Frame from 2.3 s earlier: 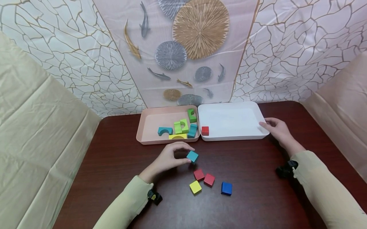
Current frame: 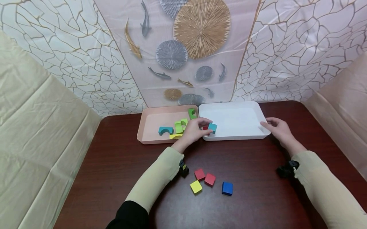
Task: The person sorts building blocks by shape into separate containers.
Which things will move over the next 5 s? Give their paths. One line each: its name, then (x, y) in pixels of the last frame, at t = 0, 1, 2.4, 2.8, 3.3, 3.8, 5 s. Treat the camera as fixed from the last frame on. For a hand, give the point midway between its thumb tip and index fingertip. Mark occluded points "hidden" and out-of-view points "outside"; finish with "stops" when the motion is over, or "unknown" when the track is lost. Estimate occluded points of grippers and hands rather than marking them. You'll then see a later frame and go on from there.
left hand: (216, 126) (219, 130) (217, 129) (217, 129) (216, 130) (215, 135) (210, 148)

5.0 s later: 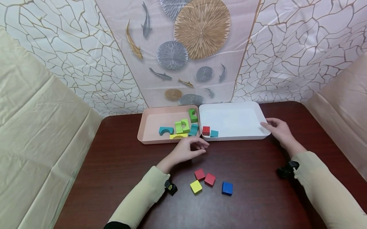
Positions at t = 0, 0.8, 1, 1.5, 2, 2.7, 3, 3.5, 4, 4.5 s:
left hand: (210, 148) (205, 156) (205, 160) (205, 164) (204, 167) stops

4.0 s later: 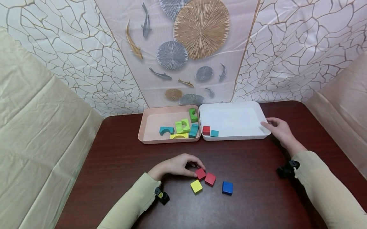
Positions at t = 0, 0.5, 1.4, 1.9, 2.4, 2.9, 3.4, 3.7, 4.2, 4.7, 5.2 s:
red cube block: (201, 174) (201, 173) (201, 171) (202, 168) (203, 163) (205, 157) (208, 150) (209, 144) (211, 136) (212, 128) (213, 124)
left hand: (204, 172) (204, 170) (205, 168) (206, 164) (207, 160) (207, 154) (211, 148) (212, 142) (214, 134) (215, 126) (216, 123)

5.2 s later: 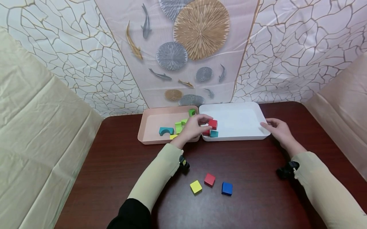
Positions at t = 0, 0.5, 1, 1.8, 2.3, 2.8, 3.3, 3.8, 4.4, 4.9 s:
left hand: (215, 123) (218, 123) (218, 124) (217, 126) (217, 123) (217, 123) (217, 124) (216, 127) (215, 133) (213, 141)

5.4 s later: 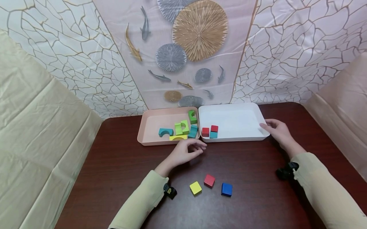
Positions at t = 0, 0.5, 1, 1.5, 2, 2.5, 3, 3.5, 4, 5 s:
yellow cube block: (196, 188) (196, 188) (196, 188) (196, 188) (196, 188) (196, 188) (196, 188) (196, 188) (196, 187) (197, 179)
left hand: (208, 148) (204, 156) (203, 163) (201, 171) (199, 179) (199, 185) (200, 186) (200, 186) (200, 186) (200, 176)

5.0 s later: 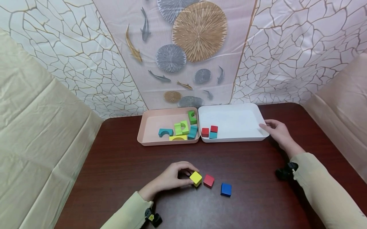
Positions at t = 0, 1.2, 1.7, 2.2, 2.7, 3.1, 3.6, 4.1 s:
yellow cube block: (196, 179) (198, 160) (200, 153) (200, 142) (202, 134) (204, 130) (206, 127) (207, 124)
left hand: (200, 176) (201, 157) (203, 150) (203, 140) (205, 132) (207, 128) (209, 125) (211, 123)

